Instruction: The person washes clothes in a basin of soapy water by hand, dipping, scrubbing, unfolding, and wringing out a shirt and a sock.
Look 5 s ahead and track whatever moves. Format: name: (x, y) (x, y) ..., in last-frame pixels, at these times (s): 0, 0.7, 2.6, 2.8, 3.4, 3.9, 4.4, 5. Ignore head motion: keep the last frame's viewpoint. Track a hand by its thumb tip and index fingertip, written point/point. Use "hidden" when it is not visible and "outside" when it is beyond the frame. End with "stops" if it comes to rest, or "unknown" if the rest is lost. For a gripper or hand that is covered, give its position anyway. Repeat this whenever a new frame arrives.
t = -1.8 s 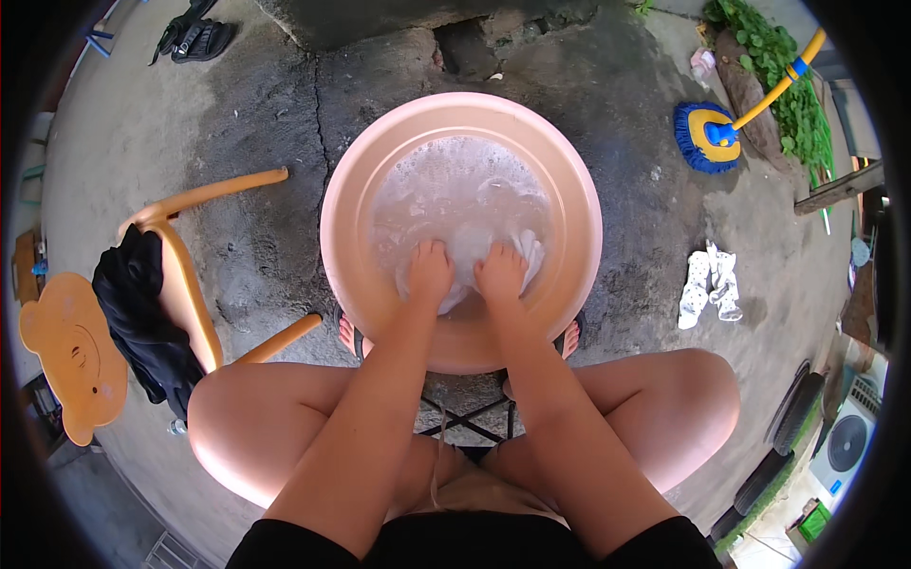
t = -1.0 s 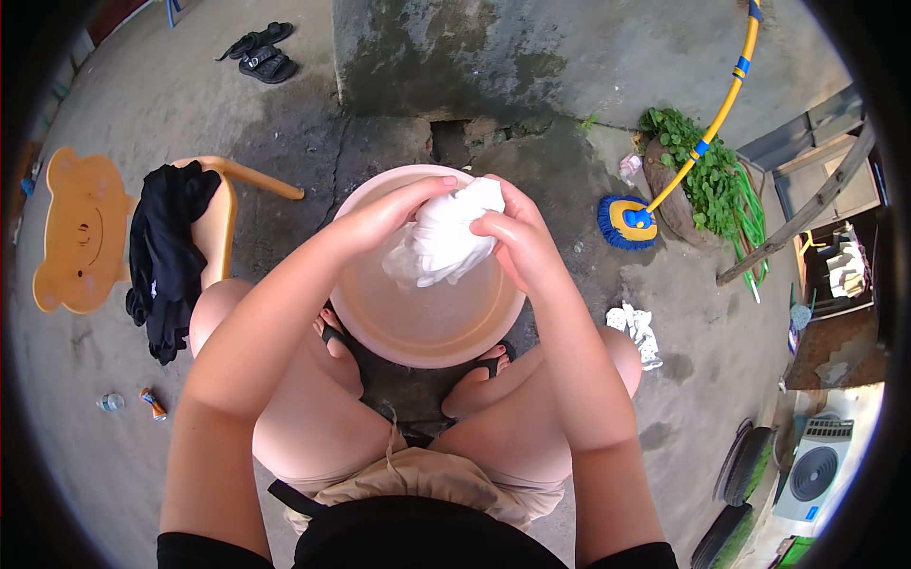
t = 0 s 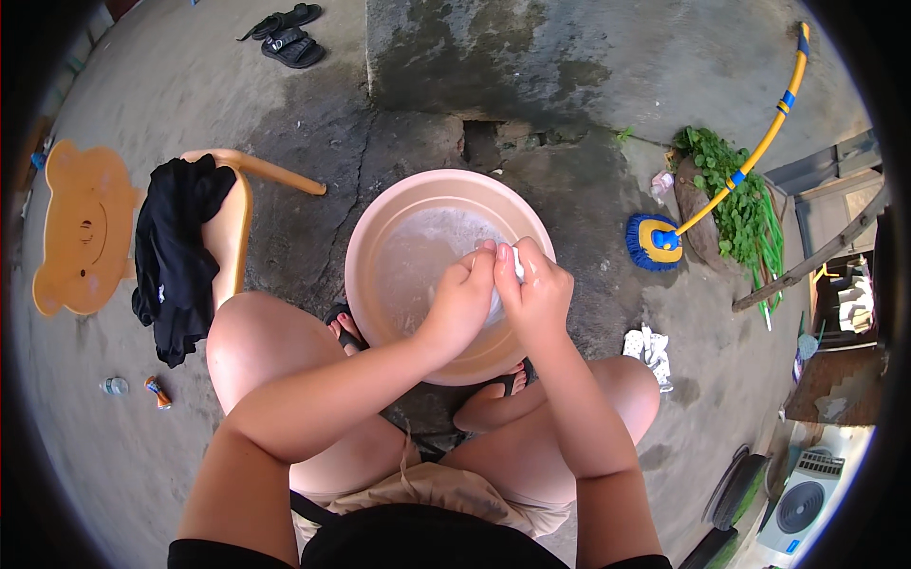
white cloth garment: (504, 282) (498, 279) (495, 287) (504, 286) (488, 305) (480, 313) (490, 306) (518, 289)
left hand: (489, 243)/(503, 268) (487, 233)/(505, 256) (495, 233)/(512, 266) (498, 241)/(509, 283) (494, 232)/(509, 270) (494, 241)/(508, 268) (497, 247)/(514, 275) (506, 245)/(518, 283)
right hand: (492, 255)/(511, 271) (475, 277)/(493, 297) (514, 240)/(513, 268) (513, 248)/(514, 274) (510, 257)/(511, 283) (493, 270)/(496, 293) (499, 262)/(503, 285) (523, 240)/(526, 265)

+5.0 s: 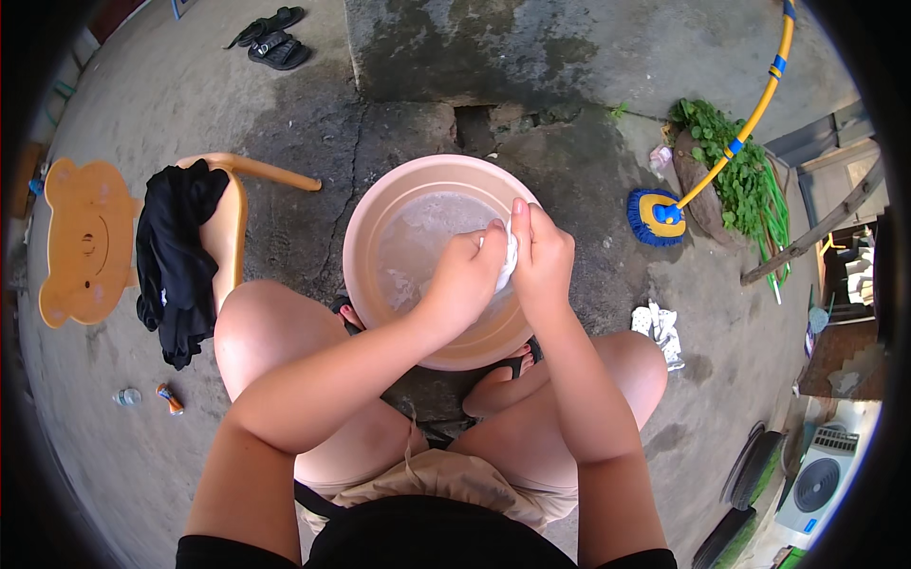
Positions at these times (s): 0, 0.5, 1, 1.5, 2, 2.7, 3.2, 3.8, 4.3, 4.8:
white cloth garment: (507, 262) (492, 274) (475, 286) (481, 277) (481, 283) (474, 285) (486, 272) (493, 273) stops
right hand: (507, 211)/(514, 237) (496, 223)/(508, 246) (488, 234)/(497, 259) (475, 246)/(488, 270) (492, 232)/(501, 256) (487, 237)/(498, 262) (480, 248)/(495, 270) (504, 217)/(511, 242) stops

